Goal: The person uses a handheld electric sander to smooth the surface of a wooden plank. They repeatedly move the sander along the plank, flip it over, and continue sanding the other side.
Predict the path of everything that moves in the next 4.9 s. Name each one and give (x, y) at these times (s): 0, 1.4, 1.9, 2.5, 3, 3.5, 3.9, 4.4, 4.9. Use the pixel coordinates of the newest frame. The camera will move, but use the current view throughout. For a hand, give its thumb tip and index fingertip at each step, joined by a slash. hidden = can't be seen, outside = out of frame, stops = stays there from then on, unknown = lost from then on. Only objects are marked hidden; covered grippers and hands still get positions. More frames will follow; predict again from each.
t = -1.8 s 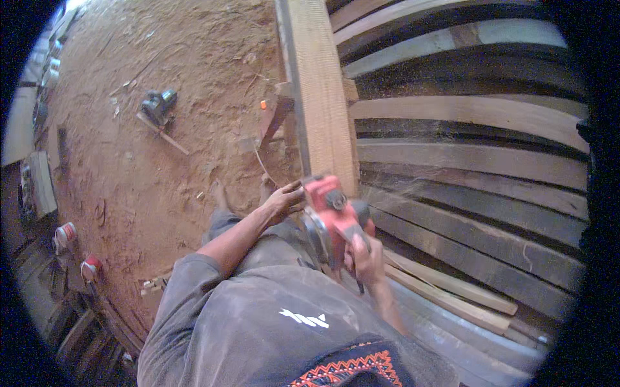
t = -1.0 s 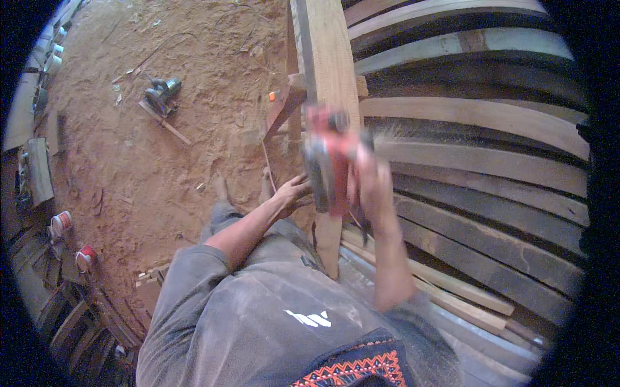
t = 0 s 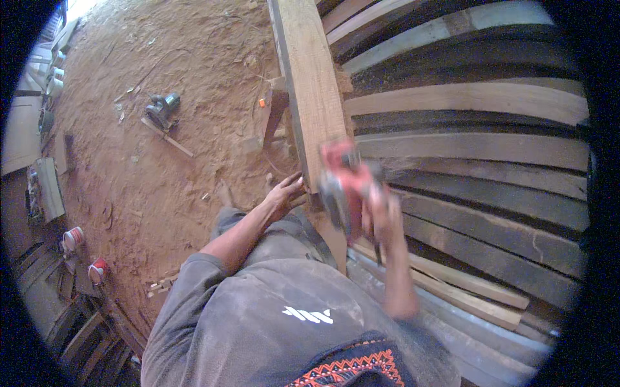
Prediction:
red electric hand planer (sander): (347, 190) (336, 189) (319, 107) (319, 100) (336, 115) (354, 205) (325, 95) (311, 95) (327, 198)
left hand: (300, 179)/(302, 174) (304, 177)/(310, 178) (305, 182)/(310, 182) (302, 177)/(308, 178) (301, 181)/(305, 178) (298, 180)/(303, 181) (296, 179)/(303, 181) (305, 181)/(309, 182) (306, 184)/(309, 184)
right hand: (360, 198)/(360, 195) (360, 192)/(354, 210) (338, 101)/(339, 105) (347, 76)/(334, 99) (363, 87)/(346, 109) (374, 204)/(368, 226) (342, 84)/(340, 95) (337, 71)/(333, 99) (346, 207)/(340, 218)

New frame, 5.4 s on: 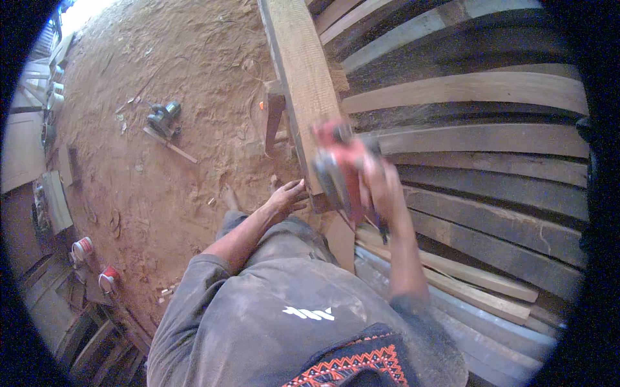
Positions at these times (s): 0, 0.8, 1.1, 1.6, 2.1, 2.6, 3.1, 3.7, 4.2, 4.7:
red electric hand planer (sander): (344, 172) (340, 158) (380, 224) (369, 221) (367, 213) stops
long, partly planed wooden plank: (304, 73) (304, 73) (288, 37) (262, 35) outside outside outside outside outside outside
left hand: (302, 180)/(307, 183) (290, 159)/(304, 171) (309, 170)/(294, 170) (269, 164)/(278, 163) (353, 159)/(367, 72) (511, 115)/(456, 10) (509, 117)/(447, 16) (443, 34)/outside (508, 67)/(458, 18) (573, 116)/(513, 37)
right hand: (362, 166)/(360, 175) (366, 139)/(355, 156) (409, 212)/(393, 226) (389, 210)/(378, 221) (383, 203)/(371, 214) (383, 202)/(371, 211) (382, 201)/(370, 209) (376, 201)/(367, 209) (379, 198)/(369, 207) (381, 199)/(371, 207)

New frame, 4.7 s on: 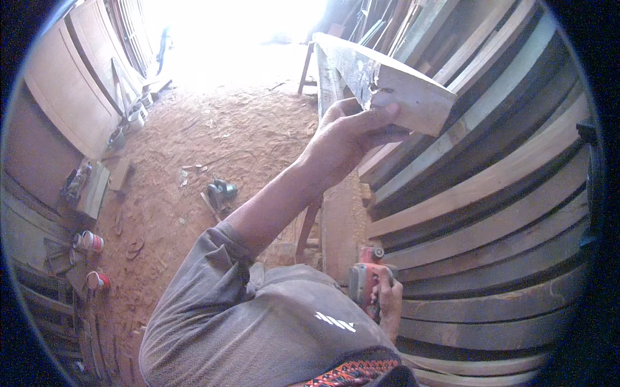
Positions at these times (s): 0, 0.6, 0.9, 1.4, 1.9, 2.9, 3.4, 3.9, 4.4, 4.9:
red electric hand planer (sander): (368, 281) (368, 280) (367, 278) (368, 281) (368, 278) (354, 264) (339, 205) (335, 182) (335, 191) (339, 224)
long, partly planed wooden plank: (380, 79) (350, 72) (327, 68) (375, 76) (385, 79) (319, 133) stops
left hand: (387, 102)/(398, 103) (354, 110)/(364, 101) (336, 106)/(344, 97) (374, 108)/(374, 105) (404, 106)/(409, 107) (313, 229)/(323, 243) (310, 241)/(323, 250) (306, 241)/(321, 251) (306, 243)/(320, 253) (305, 247)/(316, 255)
right hand: (383, 268)/(375, 280) (377, 270)/(370, 282) (373, 270)/(369, 284) (378, 269)/(373, 280) (385, 267)/(376, 279) (368, 271)/(362, 288) (350, 203)/(350, 205) (346, 168)/(346, 187) (347, 174)/(345, 191) (356, 215)/(353, 229)

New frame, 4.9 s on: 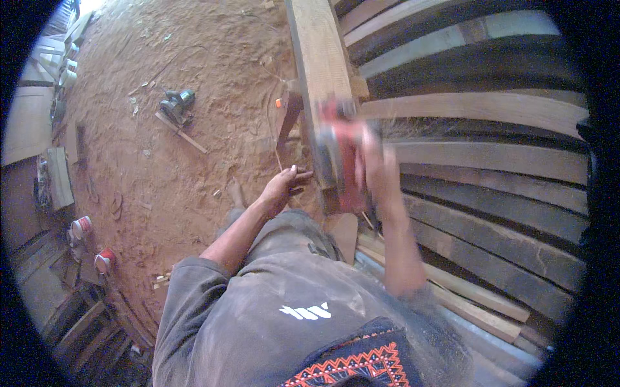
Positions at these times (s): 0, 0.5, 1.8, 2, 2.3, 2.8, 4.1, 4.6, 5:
red electric hand planer (sander): (341, 155) (358, 207) (334, 220) (333, 120) (330, 122) (301, 203) (297, 110) (352, 74) (355, 56)
long, partly planed wooden plank: (322, 63) (322, 63) (322, 63) (322, 63) (322, 63) (322, 63) (322, 63) outside outside
left hand: (293, 166)/(307, 171) (290, 168)/(302, 173) (295, 182)/(301, 182) (289, 186)/(294, 183) (199, 209)/(201, 208) (140, 169)/(142, 170) outside outside outside
right hand: (364, 144)/(359, 159) (378, 210)/(372, 224) (357, 219)/(348, 235) (360, 94)/(346, 112) (364, 95)/(343, 111) (348, 205)/(321, 211) (350, 122)/(330, 114) (397, 90)/(373, 94) (393, 69)/(369, 78)

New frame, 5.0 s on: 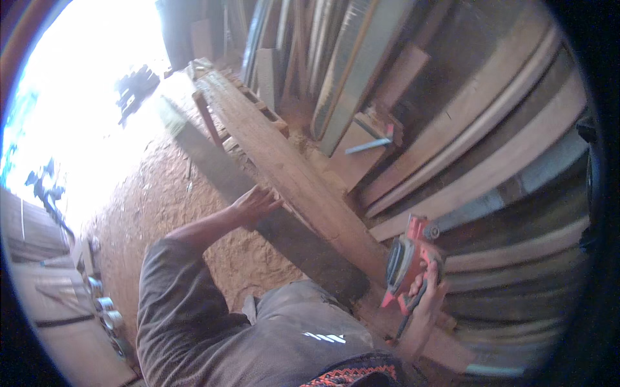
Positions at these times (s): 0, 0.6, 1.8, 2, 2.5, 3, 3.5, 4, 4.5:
red electric hand planer (sander): (411, 263) (343, 286) (393, 268) (395, 270) (388, 278) (380, 285) (392, 273) (417, 268) (424, 282)
long, partly planed wooden plank: (271, 221) (258, 296) (262, 216) (264, 231) (265, 275) (264, 283) (262, 264) (268, 209) (270, 194)
left hand: (252, 228)/(281, 201) (181, 334)/(172, 304) (273, 262)/(236, 251) (239, 298)/(242, 295) (256, 360)/(272, 359) (273, 361)/(283, 357) (296, 348)/(298, 343) (316, 284)/(320, 285) (318, 264)/(318, 266)
right hand: (435, 263)/(423, 267) (361, 285)/(354, 287) (407, 260)/(403, 266) (409, 262)/(403, 267) (405, 273)/(398, 276) (402, 274)/(393, 278) (405, 261)/(400, 266) (426, 255)/(422, 260) (435, 269)/(431, 274)

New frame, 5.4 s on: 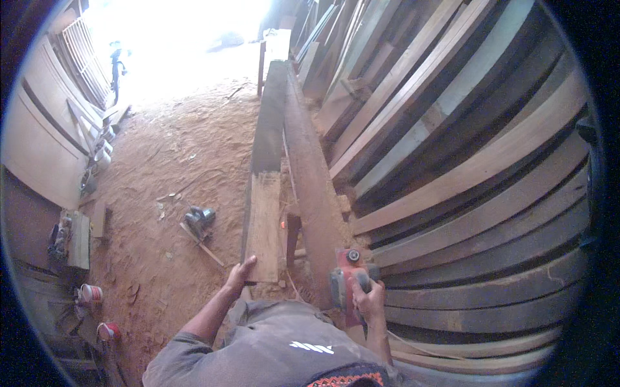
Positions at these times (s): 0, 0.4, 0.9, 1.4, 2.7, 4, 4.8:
red electric hand planer (sander): (350, 283) (350, 284) (345, 284) (332, 315) (332, 315) (332, 315) (357, 321)
long, partly planed wooden plank: (267, 160) (289, 168) (286, 163) (285, 154) (258, 122) (273, 175) (292, 205)
left hand: (253, 258)/(258, 263) (295, 270)/(295, 278) (290, 268)/(295, 270) (252, 282)/(279, 242) (218, 238)/(247, 186) (254, 266)/(275, 266) (294, 288)/(280, 272)
right hand: (351, 279)/(353, 285) (350, 285)/(352, 286) (351, 276)/(365, 269) (313, 290)/(334, 241) (289, 239)/(332, 178) (343, 284)/(362, 270) (373, 329)/(360, 334)

